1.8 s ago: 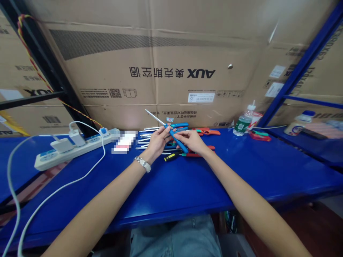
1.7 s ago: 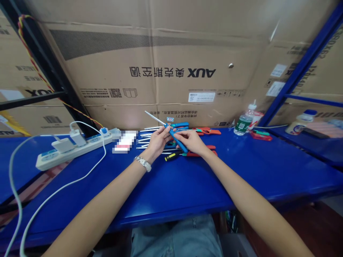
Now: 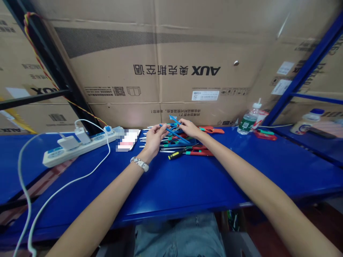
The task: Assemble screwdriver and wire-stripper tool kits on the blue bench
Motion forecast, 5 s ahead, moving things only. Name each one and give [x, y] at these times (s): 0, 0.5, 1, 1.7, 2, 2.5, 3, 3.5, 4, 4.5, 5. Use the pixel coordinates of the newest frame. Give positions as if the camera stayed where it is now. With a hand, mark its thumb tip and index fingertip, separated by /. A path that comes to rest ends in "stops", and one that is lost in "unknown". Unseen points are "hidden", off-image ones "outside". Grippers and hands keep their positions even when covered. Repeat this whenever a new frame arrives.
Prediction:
blue utility lighter body: [177, 124] [177, 122] [176, 122] [180, 125] [197, 124] [214, 120] [214, 123] [217, 126] stops
blue lighter casing half: [178, 136] [178, 136] [163, 144] [178, 127] [194, 125] [213, 121] [213, 124] hidden hidden hidden hidden
black and yellow screwdriver: [176, 154] [176, 154] [176, 154] [176, 154] [176, 154] [176, 154] [176, 154] [176, 154] [197, 126] [209, 127] [195, 132]
red utility lighter body: [199, 153] [199, 153] [199, 153] [199, 153] [199, 153] [199, 153] [199, 153] [199, 153] [199, 153] [207, 155] [179, 159]
left hand: [166, 124]/[167, 126] [167, 124]/[167, 126] [164, 116]/[166, 120] [170, 114]/[174, 115] [186, 109]/[191, 115] [208, 119]/[208, 119] [203, 122]/[206, 123] [173, 132]/[173, 134] [172, 141]/[172, 144] [191, 156]/[190, 157] [171, 165]/[166, 163]
right hand: [177, 125]/[179, 127] [176, 127]/[174, 126] [177, 130]/[174, 123] [179, 129]/[175, 125] [197, 132]/[194, 122] [218, 124]/[213, 117] [217, 126]/[212, 122] [180, 158]/[176, 153] [194, 130]/[196, 123] [207, 122]/[212, 124] [192, 127]/[198, 129]

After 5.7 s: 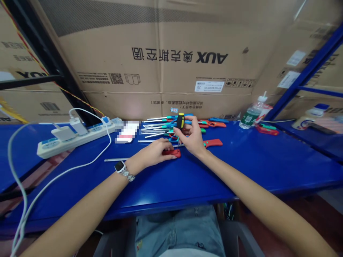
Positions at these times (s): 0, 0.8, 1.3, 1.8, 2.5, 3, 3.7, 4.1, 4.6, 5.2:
left hand: [176, 157]/[173, 154] [176, 157]/[172, 154] [177, 157]/[174, 152] [191, 122]/[188, 120] [188, 122]/[178, 119] [191, 121]/[179, 122] [184, 120]/[189, 123] [187, 122]/[184, 118] [186, 120]/[187, 120] [187, 123]/[185, 124]
right hand: [173, 129]/[181, 121] [173, 135]/[178, 133] [176, 138]/[176, 138] [173, 140]/[173, 137] [170, 137]/[178, 134] [172, 135]/[179, 134] [175, 138]/[175, 141] [172, 137]/[175, 138] stops

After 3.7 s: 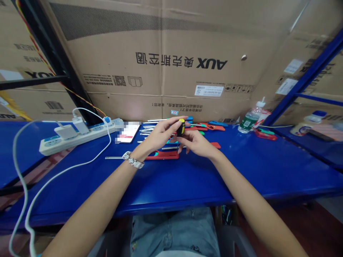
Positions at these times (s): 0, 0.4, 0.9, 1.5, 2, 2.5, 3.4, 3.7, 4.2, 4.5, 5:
black and yellow screwdriver: [181, 131] [180, 131] [179, 131] [181, 131] [178, 130] [182, 131] [181, 132] [182, 133] [188, 127] [187, 132] [191, 142]
left hand: [184, 122]/[188, 125] [186, 125]/[184, 121] [185, 122]/[186, 122] [186, 126]/[184, 126] [188, 126]/[181, 125] [187, 128]/[180, 124] [188, 127]/[181, 126] [182, 124]/[184, 122] [175, 129]/[173, 131] [178, 153]/[178, 154] [177, 151]/[177, 154]
right hand: [174, 140]/[174, 142] [171, 139]/[174, 140] [171, 140]/[174, 141] [171, 141]/[173, 139] [171, 139]/[176, 136] [173, 138]/[180, 137] [172, 139]/[178, 136] [175, 137]/[175, 138] [181, 132]/[181, 131] [181, 135]/[189, 139] [188, 142]/[192, 147]

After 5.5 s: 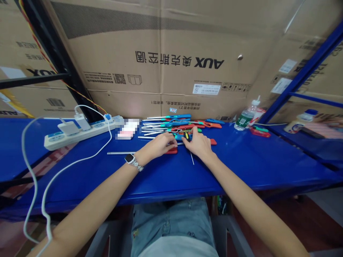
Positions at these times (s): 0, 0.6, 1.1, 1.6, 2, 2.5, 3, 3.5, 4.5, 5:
black and yellow screwdriver: [188, 139] [179, 148] [167, 172] stops
red utility lighter body: [168, 151] [168, 151] [155, 152] [159, 134] [166, 134] [174, 148] [174, 148] [185, 148] [186, 151] [183, 151]
small teal lighter collar: hidden hidden [140, 153] [146, 128] [156, 120] [165, 130] [168, 127] [171, 130] [172, 129] [172, 132]
left hand: [177, 145]/[176, 148] [158, 138]/[159, 141] [156, 134]/[159, 136] [136, 110]/[136, 109] [152, 116]/[158, 124] [164, 122]/[164, 128] [169, 121]/[169, 127] [168, 121]/[169, 124] [172, 126]/[173, 130] [173, 128]/[174, 131]
right hand: [183, 137]/[191, 132] [174, 147]/[174, 142] [156, 157]/[158, 148] [159, 137]/[161, 137] [167, 128]/[169, 140] [164, 129]/[165, 136] [166, 128]/[167, 133] [168, 129]/[170, 135] [167, 130]/[170, 135] [170, 129]/[169, 136]

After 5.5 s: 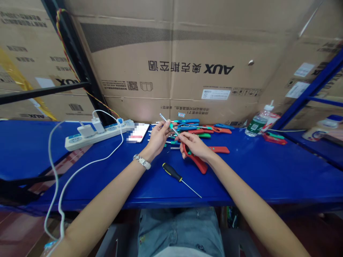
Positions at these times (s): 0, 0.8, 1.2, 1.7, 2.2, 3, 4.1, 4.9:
red utility lighter body: [195, 157] [190, 161] [191, 162] [197, 158] [196, 159] [188, 154] [181, 133] [180, 134]
small teal lighter collar: [171, 126] hidden hidden [163, 145] [163, 145] hidden hidden hidden
left hand: [172, 120]/[171, 125] [160, 103]/[168, 114] [156, 100]/[165, 112] [168, 127]/[169, 126] [166, 143]/[167, 142] [181, 139]/[176, 139] [178, 129]/[182, 125] [176, 130]/[177, 126]
right hand: [177, 135]/[176, 140] [172, 136]/[178, 142] [172, 135]/[177, 142] [182, 131]/[184, 138] [178, 135]/[181, 140] [180, 128]/[183, 134] [177, 137]/[178, 123] [180, 136]/[176, 127]

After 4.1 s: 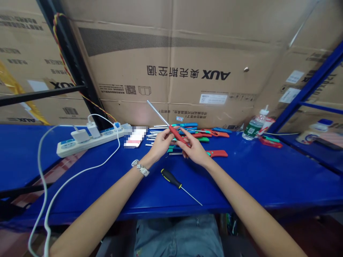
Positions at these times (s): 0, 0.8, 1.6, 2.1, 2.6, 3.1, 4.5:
red utility lighter body: [180, 138] [179, 138] [177, 140] [183, 140] [185, 140] [189, 139] [184, 134]
red lighter casing half: hidden hidden hidden [182, 147] [164, 146] [155, 146] [180, 141]
left hand: [177, 134]/[181, 130] [175, 134]/[176, 131] [174, 137]/[175, 136] [173, 135]/[173, 137] [161, 126]/[163, 126] [164, 124]/[167, 127] [184, 147]/[179, 146]
right hand: [176, 142]/[177, 128] [178, 141]/[175, 131] [181, 139]/[178, 138] [184, 137]/[181, 140] [182, 137]/[181, 143] [183, 138]/[182, 142] [181, 137]/[178, 132]

